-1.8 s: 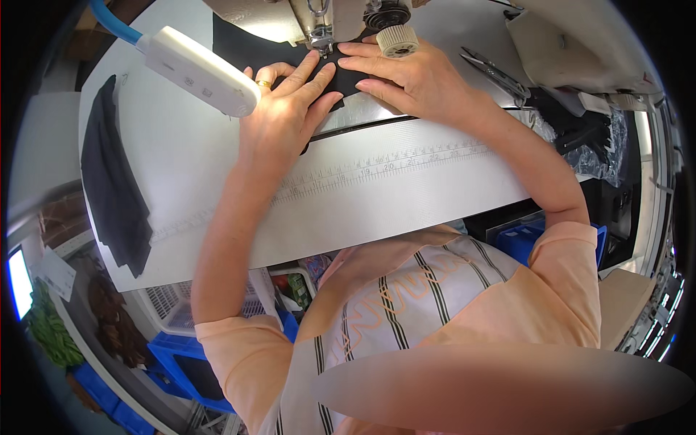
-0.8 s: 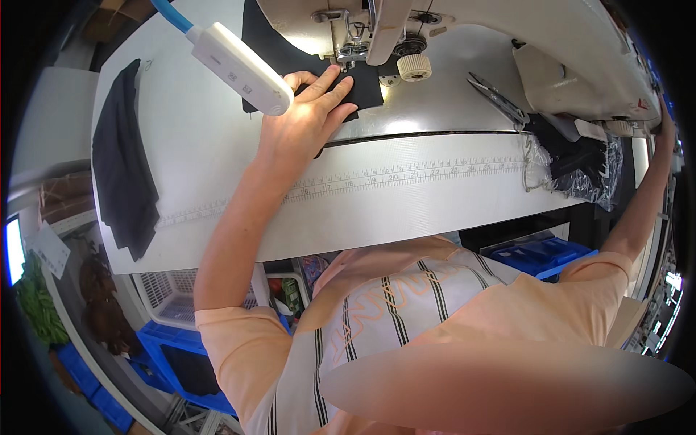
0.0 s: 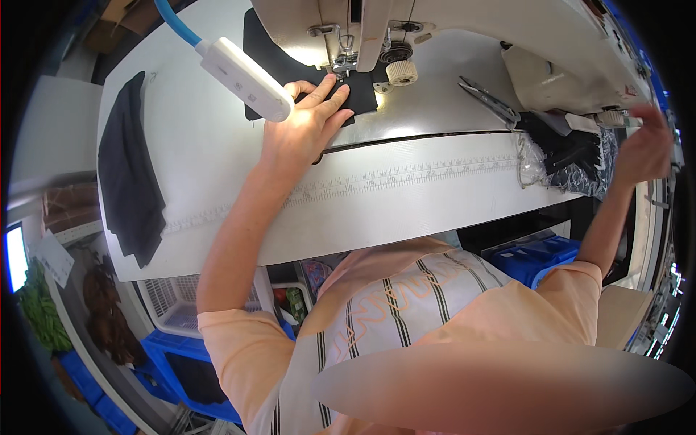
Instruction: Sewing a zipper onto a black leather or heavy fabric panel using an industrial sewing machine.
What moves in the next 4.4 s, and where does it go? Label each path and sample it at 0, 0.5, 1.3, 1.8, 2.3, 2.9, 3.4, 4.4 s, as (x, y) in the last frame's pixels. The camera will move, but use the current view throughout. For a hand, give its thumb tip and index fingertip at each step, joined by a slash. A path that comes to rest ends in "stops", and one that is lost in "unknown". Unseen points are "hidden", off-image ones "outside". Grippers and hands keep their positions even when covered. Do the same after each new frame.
black fabric panel with zipper: (309, 76) (308, 75) (423, 92) (417, 93) (421, 93) (403, 124) (405, 110) (407, 88)
left hand: (346, 112)/(344, 86) (347, 111)/(347, 88) (319, 103)/(338, 88) (319, 104)/(336, 90) (316, 100)/(333, 87) (342, 149)/(345, 132) (341, 106)/(331, 126) (330, 123)/(345, 105)
right hand: (604, 113)/(599, 92) (414, 9)/outside unknown

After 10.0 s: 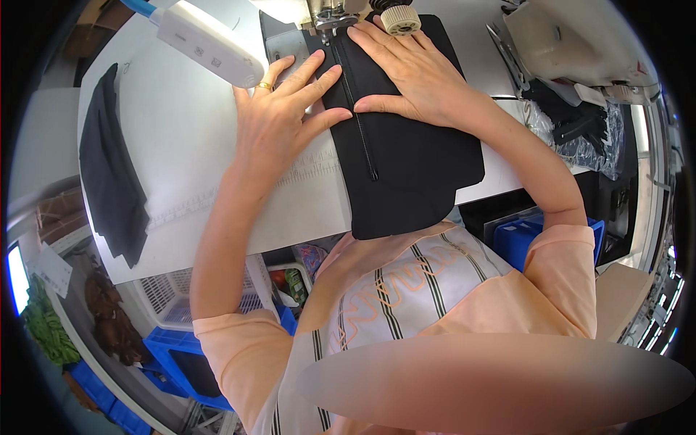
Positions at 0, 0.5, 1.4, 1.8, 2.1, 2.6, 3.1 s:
black fabric panel with zipper: (400, 133) (397, 127) (402, 124) (413, 118) (410, 123) (395, 129) (395, 131)
left hand: (340, 112)/(332, 70) (337, 104)/(324, 66) (361, 230)/(370, 190) (382, 157)/(356, 150) (380, 155)/(354, 152) (349, 206)/(375, 173) (355, 212)/(377, 175)
right hand: (356, 108)/(358, 32) (366, 65)/(334, 34) (432, 204)/(419, 188) (441, 243)/(450, 222) (419, 209)/(414, 168) (421, 156)/(412, 138) (400, 117)/(361, 102)

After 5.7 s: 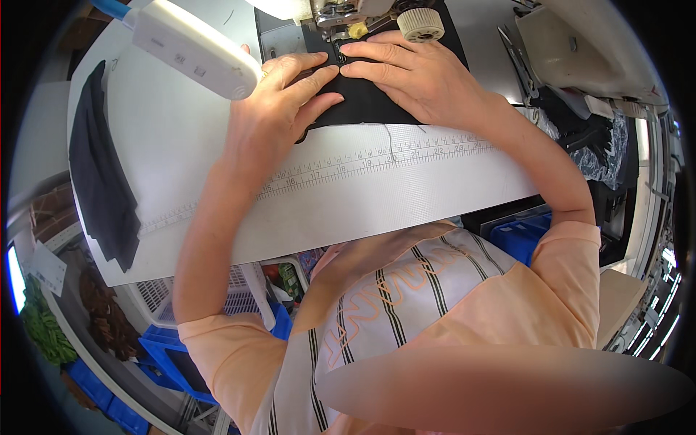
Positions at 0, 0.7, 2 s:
black fabric panel with zipper: (364, 76) (359, 58) (373, 48)
left hand: (333, 99)/(332, 72) (331, 85)/(330, 62) (312, 69)/(324, 52)
right hand: (379, 82)/(353, 71) (357, 76)/(346, 52) outside

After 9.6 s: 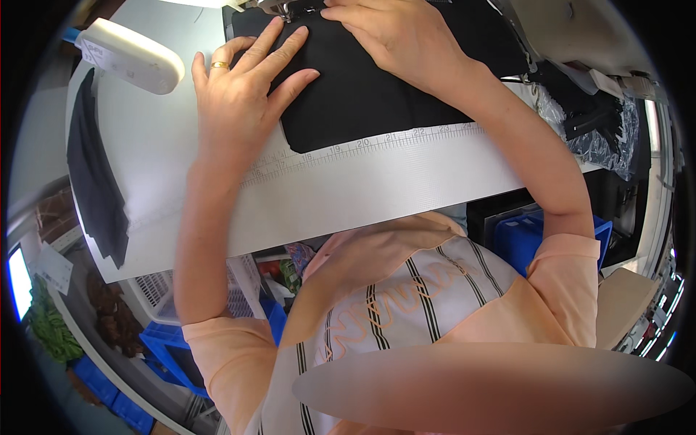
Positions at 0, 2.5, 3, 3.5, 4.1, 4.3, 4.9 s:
black fabric panel with zipper: (375, 74) (389, 66) (387, 65) (394, 56) (365, 180) (383, 210) (389, 252)
metal scissors: (520, 38) (520, 38) (520, 38) (520, 38) (520, 38) (520, 38) (448, 28)
left hand: (310, 76)/(303, 35) (301, 73)/(299, 34) (306, 75)/(299, 36) (308, 78)/(301, 39) (298, 86)/(303, 54) (383, 120)/(401, 76) (334, 216)/(347, 204)

